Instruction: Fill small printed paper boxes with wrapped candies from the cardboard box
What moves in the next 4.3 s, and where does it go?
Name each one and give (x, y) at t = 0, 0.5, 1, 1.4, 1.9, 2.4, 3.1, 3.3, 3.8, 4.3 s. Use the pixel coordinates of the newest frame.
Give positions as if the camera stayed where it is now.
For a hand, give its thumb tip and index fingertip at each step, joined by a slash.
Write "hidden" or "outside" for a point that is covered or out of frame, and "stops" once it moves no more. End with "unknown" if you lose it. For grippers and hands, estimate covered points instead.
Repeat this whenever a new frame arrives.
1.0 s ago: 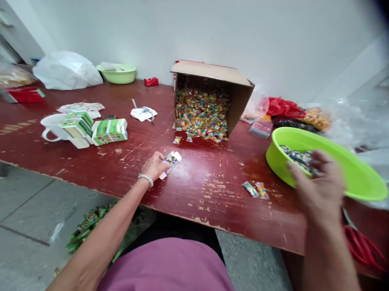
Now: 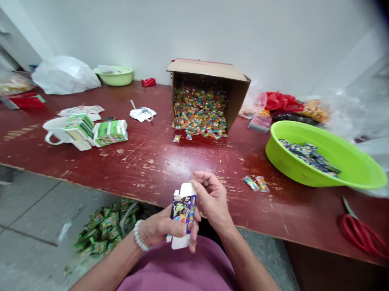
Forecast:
purple printed candy box: (183, 214) (178, 202) (182, 201) (181, 207) (177, 210) (177, 209) (178, 223) (161, 231) (154, 214) (172, 207)
wrapped candy, teal and red: (252, 184) (252, 184) (252, 184) (252, 184) (252, 184) (252, 184) (248, 178) (246, 179) (225, 182) hidden
left hand: (185, 233)/(200, 220) (194, 207)/(193, 211) (182, 199)/(174, 181) (180, 197)/(181, 192) (178, 189)/(186, 189) (180, 188)/(190, 187) (182, 213)/(184, 209) (162, 226)/(164, 212) (162, 212)/(164, 204) (183, 213)/(183, 196)
right hand: (193, 182)/(194, 175) (186, 200)/(181, 196) (187, 190)/(190, 181) (187, 190)/(189, 189) (185, 196)/(183, 195) (182, 191)/(184, 196) (245, 176)/(246, 167) (249, 180)/(247, 173) (221, 179)/(225, 173) (181, 198)/(181, 199)

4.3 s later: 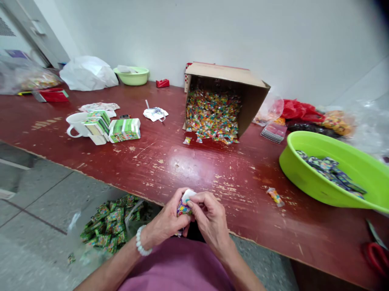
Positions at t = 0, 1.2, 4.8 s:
purple printed candy box: (184, 211) (178, 217) hidden
left hand: (193, 218)/(193, 200) (181, 191)/(188, 186) (168, 128)/(163, 123)
right hand: (192, 202)/(191, 202) (188, 202)/(187, 204) (250, 193)/(257, 187)

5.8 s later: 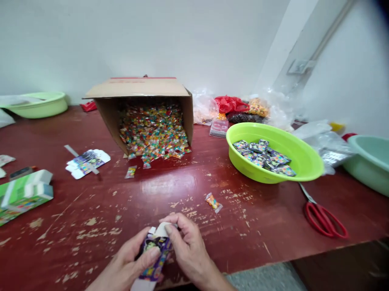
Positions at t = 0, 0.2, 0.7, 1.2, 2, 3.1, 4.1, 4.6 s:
purple printed candy box: (154, 255) (154, 283) (145, 278) (145, 264) (143, 269) (137, 284) (123, 257) (123, 256)
wrapped candy, mostly orange: (213, 203) (213, 203) (213, 203) (213, 203) (213, 203) (213, 203) (214, 199) (176, 223)
left hand: (158, 253)/(164, 237) outside (163, 286)/(167, 276) (162, 269)/(161, 263) (137, 264)/(137, 241) (131, 245)/(157, 236) (124, 247)/(127, 233) (119, 256)/(115, 251)
right hand: (167, 225)/(160, 228) (166, 238)/(161, 239) (156, 263)/(158, 231) (153, 250)/(152, 246) (149, 249)/(155, 234) (142, 258)/(149, 252) (199, 204)/(205, 189) (163, 220)/(173, 206)

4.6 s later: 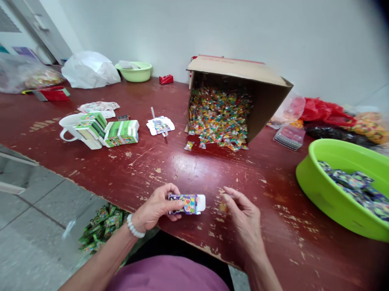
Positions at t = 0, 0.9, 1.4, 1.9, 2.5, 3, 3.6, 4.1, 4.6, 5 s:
purple printed candy box: (185, 204) (193, 219) (189, 215) (187, 221) (186, 216) (239, 194) hidden hidden hidden hidden
wrapped candy, mostly orange: (224, 204) (200, 207) hidden hidden hidden hidden hidden hidden hidden hidden
wrapped candy, orange, white and yellow: hidden hidden hidden hidden hidden hidden hidden (230, 147) (227, 161) (227, 161)
wrapped candy, green and multicolored: hidden hidden hidden hidden hidden hidden hidden hidden (239, 142) (237, 161)
left hand: (186, 203)/(178, 197) (202, 214)/(205, 205) (196, 199)/(198, 201) (195, 197)/(202, 199) (192, 197)/(203, 196) (195, 190)/(202, 189) (185, 174)/(185, 172) (188, 178)/(188, 178) (188, 177)/(187, 177) (200, 162)/(202, 160)
right hand: (224, 195)/(225, 188) (206, 208)/(205, 203) (200, 213)/(198, 209) (197, 215)/(198, 215) (193, 213)/(194, 210) (233, 206)/(238, 198) (242, 164)/(241, 158) (235, 157)/(231, 153) (242, 148)/(239, 139) (241, 164)/(241, 155)

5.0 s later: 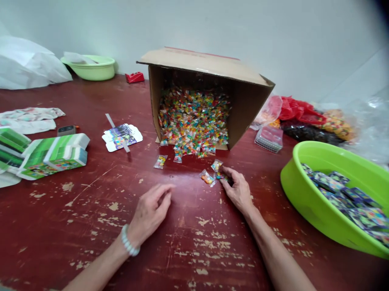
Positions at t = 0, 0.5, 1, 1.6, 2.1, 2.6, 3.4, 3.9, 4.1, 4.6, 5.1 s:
wrapped candy, orange, white and yellow: (208, 178) (208, 178) (208, 200) stops
wrapped candy, mostly yellow: (160, 162) (160, 162) (160, 162) (160, 162) (160, 162) (160, 162) (160, 162) (160, 162) (160, 162) (171, 161) hidden
wrapped candy, green and orange: hidden hidden (204, 171) hidden hidden (198, 178) stops
left hand: (171, 192)/(175, 187) (209, 168)/(210, 156) (207, 185)/(209, 173) (216, 177)/(218, 169) (215, 176)/(218, 170) (182, 148)/(181, 140) (144, 148)/(133, 135) unknown
right hand: (224, 180)/(224, 168) (230, 177)/(229, 171) (232, 178)/(228, 171) (223, 180)/(219, 171) (231, 178)/(226, 168) (240, 175)/(238, 170) (237, 179)/(236, 172) stops

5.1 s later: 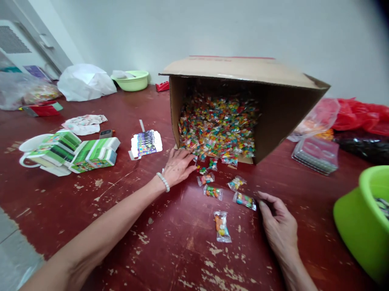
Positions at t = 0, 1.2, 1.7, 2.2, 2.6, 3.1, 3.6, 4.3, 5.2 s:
wrapped candy, multicolored: hidden hidden hidden hidden hidden (218, 162) (239, 191) (224, 207) hidden
left hand: (196, 167)/(196, 158) (230, 155)/(232, 151) (211, 157)/(219, 155) (214, 173)/(217, 170) (217, 167)/(214, 158) (215, 167)/(214, 154) (238, 200)/(230, 173) (226, 211)/(224, 200) (229, 207)/(225, 191)
right hand: (261, 202)/(260, 194) (263, 200)/(258, 193) (264, 201)/(259, 192) (264, 201)/(258, 193) (263, 201)/(259, 193) (264, 201)/(259, 193) (268, 199)/(261, 189) (252, 186)/(248, 182) (242, 197)/(241, 195)

